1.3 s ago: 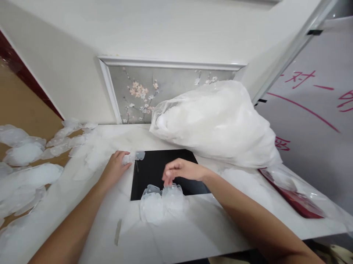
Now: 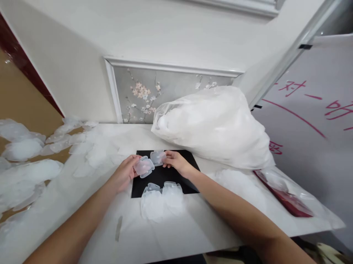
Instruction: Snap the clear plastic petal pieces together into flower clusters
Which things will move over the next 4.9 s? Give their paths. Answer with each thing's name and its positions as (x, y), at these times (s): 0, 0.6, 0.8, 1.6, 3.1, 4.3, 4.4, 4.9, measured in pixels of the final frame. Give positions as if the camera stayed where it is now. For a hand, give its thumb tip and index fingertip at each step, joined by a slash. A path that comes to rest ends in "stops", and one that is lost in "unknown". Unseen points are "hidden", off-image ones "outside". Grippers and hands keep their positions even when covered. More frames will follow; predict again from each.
clear plastic petal piece: hidden hidden hidden hidden hidden (127, 156) (125, 153) (136, 160)
clear plastic petal piece: hidden hidden hidden hidden hidden (145, 144) (146, 146) (161, 164)
left hand: (142, 158)/(140, 158) (146, 168)/(147, 156) (147, 169)/(148, 156) (140, 174)/(148, 154) (141, 153)/(147, 156) (124, 159)/(125, 158) (124, 159)/(126, 158) (133, 161)/(129, 159)
right hand: (160, 160)/(159, 159) (169, 159)/(166, 156) (168, 160)/(167, 156) (171, 167)/(166, 152) (169, 156)/(166, 157) (148, 148)/(142, 141) (148, 149)/(144, 145) (165, 150)/(161, 158)

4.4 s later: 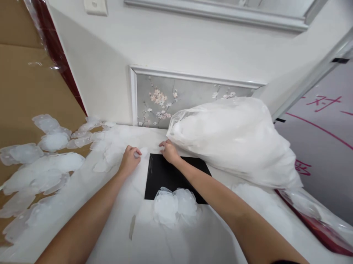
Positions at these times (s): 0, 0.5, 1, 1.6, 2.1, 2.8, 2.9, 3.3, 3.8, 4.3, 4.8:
clear plastic petal piece: (141, 153) (152, 160) (163, 169) (162, 171) (162, 164) (163, 166) (163, 166) (165, 167) (161, 167) hidden hidden
clear plastic petal piece: (161, 148) (176, 166) (178, 167) (182, 165) (180, 161) (181, 166) (181, 166) (180, 167) (181, 168) hidden hidden
left hand: (139, 157)/(141, 157) (149, 160)/(146, 158) (165, 166)/(162, 156) (160, 169)/(164, 157) (161, 163)/(159, 166) (161, 155)/(163, 160) (161, 155)/(163, 160) (163, 157)/(165, 162) (165, 163)/(160, 164) (165, 185)/(164, 180) (116, 164)/(117, 159)
right hand: (163, 151)/(158, 147) (181, 153)/(176, 161) (186, 151)/(176, 160) (188, 155)/(181, 158) (184, 162)/(183, 164) (186, 156)/(181, 158) (186, 156)/(181, 158) (186, 155)/(181, 159) (184, 159)/(181, 160) (182, 191)/(180, 186) (139, 164)/(136, 166)

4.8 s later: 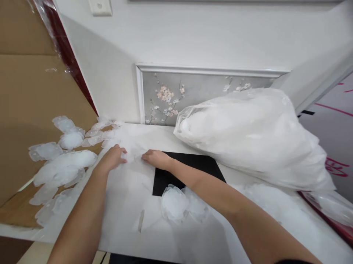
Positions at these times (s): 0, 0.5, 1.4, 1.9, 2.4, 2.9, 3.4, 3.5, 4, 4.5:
clear plastic petal piece: hidden (126, 153) (169, 161) (170, 162) (167, 164) (167, 163) (168, 162) stops
clear plastic petal piece: (141, 158) (175, 158) (187, 162) (186, 163) (185, 163) (186, 162) (186, 162) (185, 162) (185, 162) (182, 160)
left hand: (125, 160)/(126, 155) (129, 157)/(129, 155) (165, 158)/(164, 156) (163, 165)/(171, 165) (167, 155)/(169, 155) (160, 147)/(168, 152) (161, 147)/(168, 152) (161, 147)/(168, 152) (167, 160)/(169, 150) (168, 156)/(167, 159)
right hand: (146, 161)/(143, 162) (176, 151)/(180, 154) (188, 155)/(187, 155) (188, 158)/(186, 156) (188, 155)/(185, 156) (191, 152)/(185, 153) (192, 150)/(186, 152) (193, 150)/(186, 152) (193, 150)/(185, 152) (185, 160)/(183, 162)

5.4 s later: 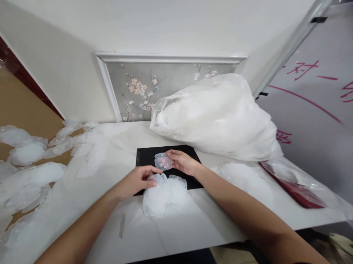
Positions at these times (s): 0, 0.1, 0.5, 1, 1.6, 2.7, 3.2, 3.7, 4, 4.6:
clear plastic petal piece: (163, 161) (167, 167) hidden hidden hidden hidden hidden hidden hidden hidden
clear plastic petal piece: hidden hidden hidden hidden (161, 157) (159, 165) (170, 159) (171, 158) (172, 158) (169, 154)
left hand: (159, 185)/(162, 174) (159, 187)/(160, 177) (94, 167)/(86, 160) (96, 161)/(92, 150) (144, 158)/(146, 155) (140, 163)/(140, 151) (140, 162)/(141, 149) (137, 166)/(141, 146) (138, 166)/(141, 146) (139, 155)/(137, 156)
right hand: (165, 153)/(167, 155) (165, 161)/(169, 162) (132, 174)/(132, 171) (82, 160)/(92, 149) (185, 163)/(182, 155) (163, 161)/(165, 158) (176, 153)/(172, 149) (185, 158)/(173, 147) (187, 160)/(172, 150) (171, 151)/(169, 150)

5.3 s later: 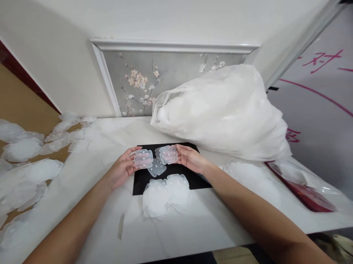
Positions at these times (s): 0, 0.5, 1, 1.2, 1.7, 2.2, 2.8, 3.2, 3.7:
clear plastic petal piece: (157, 168) (157, 168) (155, 164) (144, 161) (147, 160) (147, 159) (157, 173) hidden hidden
clear plastic petal piece: (161, 153) (161, 153) (164, 152) (168, 152) (167, 157) (167, 157) (177, 175) hidden hidden
left hand: (139, 162)/(141, 148) (156, 176)/(160, 172) (154, 165)/(152, 169) (143, 154)/(139, 159) (136, 147)/(145, 150) (131, 147)/(146, 149) (153, 169)/(164, 166) (158, 201)/(165, 175) (160, 194)/(158, 181)
right hand: (175, 145)/(172, 150) (170, 166)/(170, 166) (167, 155)/(169, 157) (171, 146)/(175, 149) (171, 143)/(168, 149) (172, 143)/(168, 149) (175, 178)/(178, 173) (175, 203)/(169, 178) (170, 185)/(164, 166)

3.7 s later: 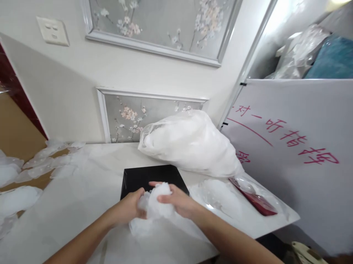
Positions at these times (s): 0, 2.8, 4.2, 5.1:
large plastic bag of petals: (190, 144) (182, 135) (192, 143) (171, 141)
bunch of loose clear petals: (18, 200) (18, 200) (18, 200) (11, 212)
left hand: (148, 213)/(147, 201) (195, 119)/(196, 112) outside (35, 199)/(26, 195)
right hand: (156, 197)/(152, 185) (199, 106)/(194, 107) (177, 113)/(175, 117) (53, 175)/(62, 165)

